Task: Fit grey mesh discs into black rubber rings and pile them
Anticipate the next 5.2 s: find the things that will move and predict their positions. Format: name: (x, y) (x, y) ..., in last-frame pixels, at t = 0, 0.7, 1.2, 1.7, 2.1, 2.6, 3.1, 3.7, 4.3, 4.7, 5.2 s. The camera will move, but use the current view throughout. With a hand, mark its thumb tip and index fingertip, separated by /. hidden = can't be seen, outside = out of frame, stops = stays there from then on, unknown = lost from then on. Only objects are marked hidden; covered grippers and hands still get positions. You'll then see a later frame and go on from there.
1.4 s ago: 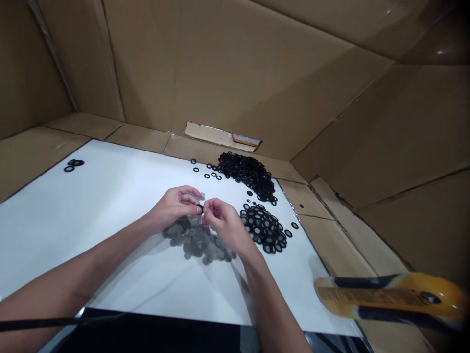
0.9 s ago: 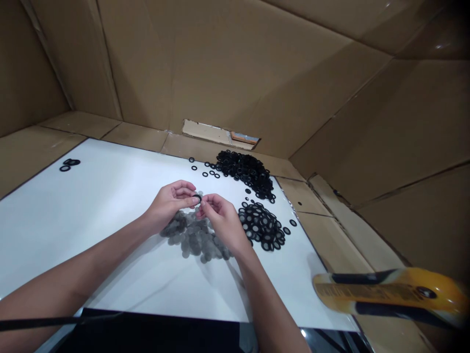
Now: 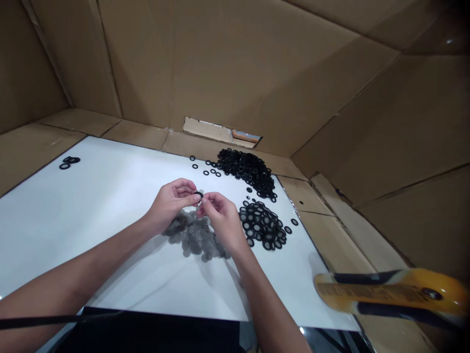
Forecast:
left hand: (202, 197)/(195, 190) (203, 207)/(200, 196) (203, 204)/(198, 194) (204, 200)/(197, 192) (206, 209)/(200, 197) (205, 207)/(198, 196) (205, 203)/(199, 195) stops
right hand: (202, 198)/(201, 202) (203, 202)/(203, 208) (204, 204)/(203, 209) (203, 199)/(202, 203) (203, 205)/(204, 209) (205, 208)/(206, 210) (204, 202)/(204, 205) (204, 201)/(204, 205) (203, 200)/(203, 204) (203, 203)/(202, 206) (204, 204)/(204, 207)

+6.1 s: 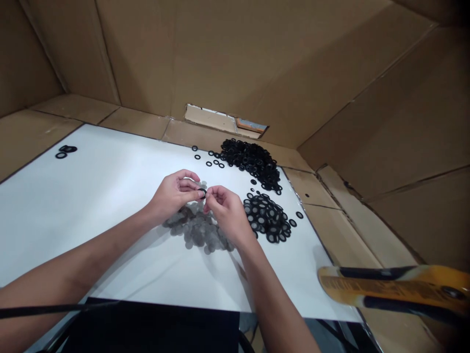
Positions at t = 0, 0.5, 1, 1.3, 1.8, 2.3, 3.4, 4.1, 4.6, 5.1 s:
black rubber ring: (202, 193) (201, 190) (203, 193) (203, 195) (203, 195) (204, 196) (204, 196) (205, 195) (221, 191) (280, 211)
grey mesh disc: (202, 193) (201, 190) (203, 193) (204, 195) (204, 195) (204, 196) (204, 196) (205, 195) (221, 191) (280, 211)
right hand: (206, 194)/(206, 200) (205, 190)/(204, 196) (206, 192)/(205, 196) (208, 193)/(206, 197) (207, 194)/(206, 198) (206, 193)/(206, 198) (207, 192)/(207, 197) (208, 192)/(207, 198) (230, 190)/(228, 194) (282, 209)/(281, 210)

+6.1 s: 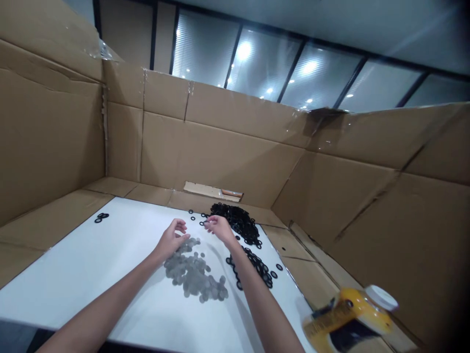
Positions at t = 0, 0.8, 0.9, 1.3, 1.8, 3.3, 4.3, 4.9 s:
black rubber ring: (206, 223) (180, 237) (183, 241) (184, 253) (189, 253) stops
grey mesh disc: hidden (193, 268) (196, 263) (190, 249) (191, 253) stops
left hand: (189, 233)/(186, 227) (184, 238)/(183, 234) (187, 240)/(185, 236) (189, 253)/(184, 249) (191, 260)/(189, 253) (195, 265)/(189, 252) (193, 262)/(187, 252) (191, 263)/(187, 252)
right hand: (205, 222)/(206, 222) (196, 269)/(196, 269) (196, 262)/(196, 264) (192, 245)/(193, 245) (190, 254)/(193, 251) (191, 253)/(192, 254) (190, 251)/(190, 254) (189, 253)/(189, 259)

